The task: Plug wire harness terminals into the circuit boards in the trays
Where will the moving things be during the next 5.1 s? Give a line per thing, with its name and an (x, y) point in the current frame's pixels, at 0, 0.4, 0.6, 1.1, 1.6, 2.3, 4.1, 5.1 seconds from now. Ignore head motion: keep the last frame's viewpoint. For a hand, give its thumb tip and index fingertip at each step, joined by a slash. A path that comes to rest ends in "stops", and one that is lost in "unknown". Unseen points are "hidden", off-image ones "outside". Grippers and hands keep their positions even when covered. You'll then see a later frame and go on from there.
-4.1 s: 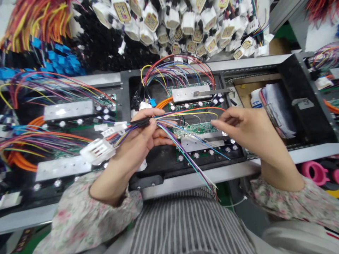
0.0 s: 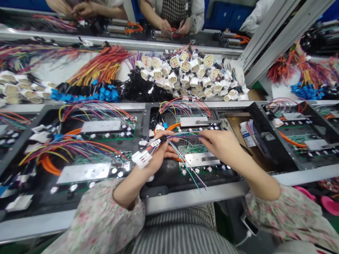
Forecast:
multicolored wire harness with white connectors: (162, 140) (164, 141) (164, 140) (162, 142) (161, 140) (161, 140) (169, 148) (166, 140)
black tray with two circuit boards: (188, 145) (188, 145) (188, 145) (188, 145) (188, 145) (188, 145) (188, 145) (181, 146)
left hand: (176, 137)/(173, 136) (175, 137)/(172, 136) (176, 139)/(173, 136) (177, 138)/(173, 136) (172, 138)/(172, 136) (172, 136)/(172, 134) (169, 143)/(176, 135) (162, 148)/(166, 138)
right hand: (201, 138)/(199, 138) (204, 143)/(205, 146) (198, 146)/(195, 149) (185, 147)/(184, 147) (191, 160)/(187, 153) (200, 145)/(201, 148) (202, 144)/(203, 148) (202, 142)/(209, 146)

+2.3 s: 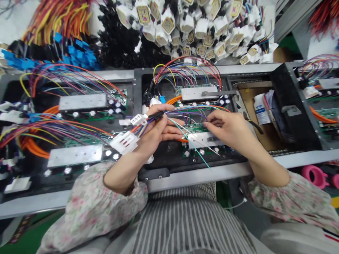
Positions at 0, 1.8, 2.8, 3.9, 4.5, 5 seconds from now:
multicolored wire harness with white connectors: (155, 117) (167, 127) (162, 117) (252, 114) hidden hidden
black tray with two circuit boards: (190, 120) (190, 120) (182, 124) (291, 109) (138, 121) (79, 131)
black tray with two circuit boards: (320, 103) (320, 103) (320, 103) hidden (247, 118) (154, 133)
left hand: (170, 112)/(171, 110) (167, 121)/(176, 110) (159, 127)/(164, 116) (155, 167)/(176, 145) (209, 141)/(213, 133) (158, 140)/(159, 140)
right hand: (206, 123)/(207, 126) (210, 121)/(210, 127) (209, 120)/(216, 124) unknown

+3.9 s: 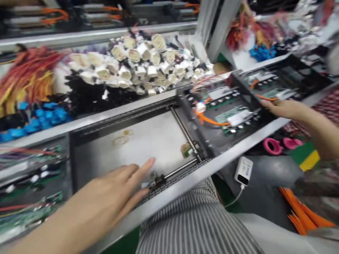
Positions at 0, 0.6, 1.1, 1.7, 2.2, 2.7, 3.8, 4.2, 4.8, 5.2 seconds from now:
black tray with two circuit boards: (222, 113) (120, 156) (68, 184) outside outside stops
black tray with two circuit boards: hidden (210, 121) (137, 159) stops
multicolored wire harness with white connectors: hidden hidden hidden (92, 29) hidden (55, 135) (67, 128) (65, 128) stops
left hand: (144, 189)/(157, 164) (185, 150)/(188, 142) (144, 165)/(145, 164) (72, 186)/(86, 182) outside/(21, 111) (78, 130)/(89, 132) (76, 124)/(81, 119) (78, 123)/(84, 119) (69, 117)/(77, 114) (69, 116)/(76, 113)

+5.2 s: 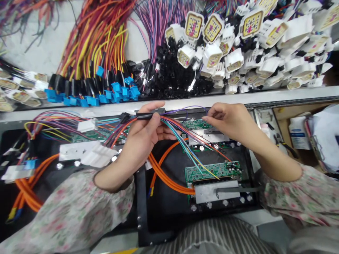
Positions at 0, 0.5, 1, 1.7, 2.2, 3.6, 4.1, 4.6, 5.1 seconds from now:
multicolored wire harness with white connectors: (148, 115) (152, 114) (153, 114) (154, 114) (155, 116) (159, 117) stops
left hand: (164, 111)/(164, 105) (169, 110)/(170, 105) (171, 109)/(172, 103) (167, 108)/(171, 103) (174, 110)/(177, 103) (172, 115)/(176, 109) (172, 115)/(177, 110) stops
right hand: (204, 118)/(209, 122) (216, 114)/(216, 118) (214, 114)/(211, 117) (229, 149)/(223, 144) (235, 121)/(236, 124) (208, 118)/(206, 119) (208, 118)/(207, 120) (207, 118)/(205, 120) (207, 121)/(205, 123)

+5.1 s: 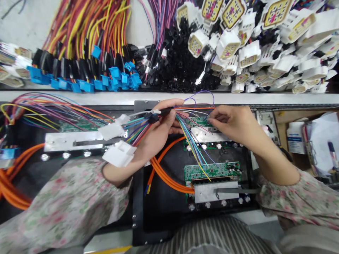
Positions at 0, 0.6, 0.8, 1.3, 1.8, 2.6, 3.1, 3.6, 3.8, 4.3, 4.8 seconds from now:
left hand: (176, 109)/(182, 105) (176, 110)/(182, 107) (179, 113)/(185, 106) (177, 112)/(184, 107) (178, 111)/(181, 113) (187, 113)/(186, 109) (185, 114)/(184, 110) (188, 113)/(181, 108) (188, 113)/(181, 108) (175, 110)/(178, 106) (177, 110)/(180, 106)
right hand: (211, 119)/(209, 121) (199, 116)/(196, 118) (197, 116)/(194, 120) (196, 118)/(193, 121) (216, 126)/(213, 127) (227, 119)/(226, 122) (203, 127)/(203, 131) (200, 118)/(197, 120) (200, 117)/(197, 120) (205, 130)/(206, 134) (209, 115)/(208, 117)

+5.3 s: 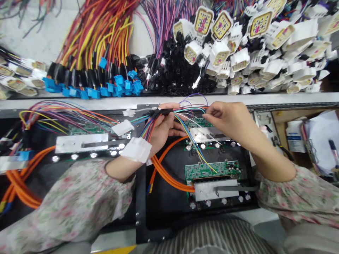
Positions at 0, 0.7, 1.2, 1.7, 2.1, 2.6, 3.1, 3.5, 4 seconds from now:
left hand: (174, 111)/(179, 109) (178, 110)/(181, 107) (177, 111)/(181, 107) (176, 111)/(180, 107) (177, 110)/(180, 107) (177, 110)/(180, 107) (176, 111)/(181, 107) (181, 111)/(181, 107) (183, 113)/(183, 108)
right hand: (205, 118)/(207, 122) (211, 116)/(210, 118) (212, 118)/(211, 121) (212, 115)/(211, 118) (212, 116)/(210, 118) (215, 116)/(211, 118) (211, 118)/(209, 121) (227, 118)/(225, 121) (223, 116)/(223, 118)

